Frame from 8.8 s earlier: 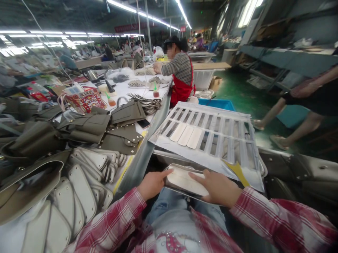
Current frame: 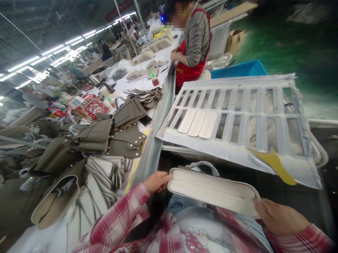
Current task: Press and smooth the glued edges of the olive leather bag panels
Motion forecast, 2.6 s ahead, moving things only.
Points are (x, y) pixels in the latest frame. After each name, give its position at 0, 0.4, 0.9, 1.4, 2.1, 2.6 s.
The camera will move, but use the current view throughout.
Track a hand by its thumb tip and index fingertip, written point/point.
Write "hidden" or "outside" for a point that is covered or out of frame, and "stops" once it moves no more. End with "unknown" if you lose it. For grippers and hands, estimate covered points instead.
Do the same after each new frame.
olive leather bag with cream base panel: (213, 193) (211, 190) (199, 188) (201, 190) (216, 194) (203, 185)
left hand: (171, 175)/(165, 183) (174, 176)/(166, 184) (240, 225)/(248, 207) (242, 231)/(245, 207) (187, 183)/(191, 166) (171, 178)/(173, 169)
right hand: (261, 210)/(250, 205) (253, 199)/(261, 214) (254, 199)/(259, 211) unknown

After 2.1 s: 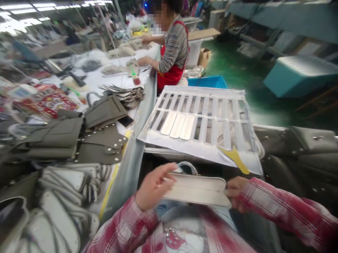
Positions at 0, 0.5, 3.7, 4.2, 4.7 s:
olive leather bag with cream base panel: (195, 190) (188, 187) (198, 214) stops
left hand: (174, 185)/(176, 168) (156, 181)/(157, 171) (221, 152)/(213, 157) (254, 179)/(247, 177) (272, 236)/(317, 230)

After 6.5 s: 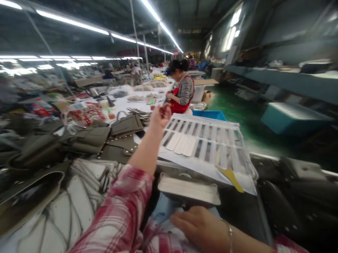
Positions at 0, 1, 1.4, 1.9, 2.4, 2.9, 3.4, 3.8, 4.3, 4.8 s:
left hand: (156, 103)/(167, 103) (205, 200)/(202, 204) (204, 199)/(202, 202) (203, 195)/(202, 198) (204, 200)/(201, 201) (205, 197)/(202, 199) (204, 197)/(202, 199) (188, 195)/(185, 192) (191, 195)/(188, 196) (190, 190)/(188, 192)
right hand: (187, 229)/(174, 220) (218, 203)/(216, 204) (217, 201)/(216, 204) (210, 199)/(208, 214) (214, 203)/(212, 205) (213, 200)/(214, 205) (207, 199)/(203, 211) (205, 199)/(199, 205) (203, 197)/(197, 204) (196, 192)/(192, 202)

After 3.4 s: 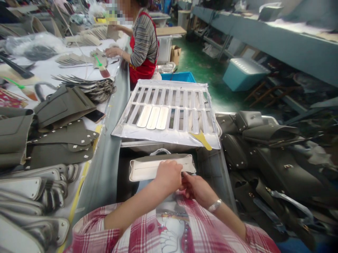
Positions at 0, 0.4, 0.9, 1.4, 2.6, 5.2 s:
left hand: (180, 173)/(179, 175) (164, 176)/(160, 174) (167, 175)/(163, 176) (166, 169)/(164, 171) (150, 170)/(149, 173) (137, 172)/(139, 159)
right hand: (183, 172)/(180, 185) (181, 172)/(176, 180) (179, 171)/(174, 180) (172, 169)/(169, 181) (154, 170)/(152, 183) (177, 174)/(178, 190)

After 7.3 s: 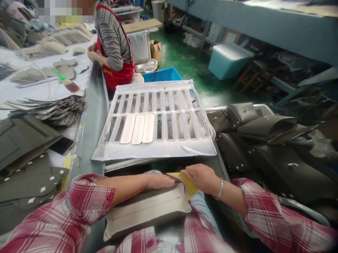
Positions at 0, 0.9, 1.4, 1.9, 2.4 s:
yellow plastic scraper: (188, 184) (192, 191) (194, 202) (228, 244) (214, 225)
left hand: (176, 183)/(186, 187) (179, 181)/(179, 194) (183, 189)/(189, 187) (185, 230)/(178, 182) (183, 217)/(182, 179)
right hand: (182, 170)/(190, 177) (179, 177)/(186, 180) (180, 182)/(189, 189) (213, 224)/(217, 219) (198, 211)/(198, 209)

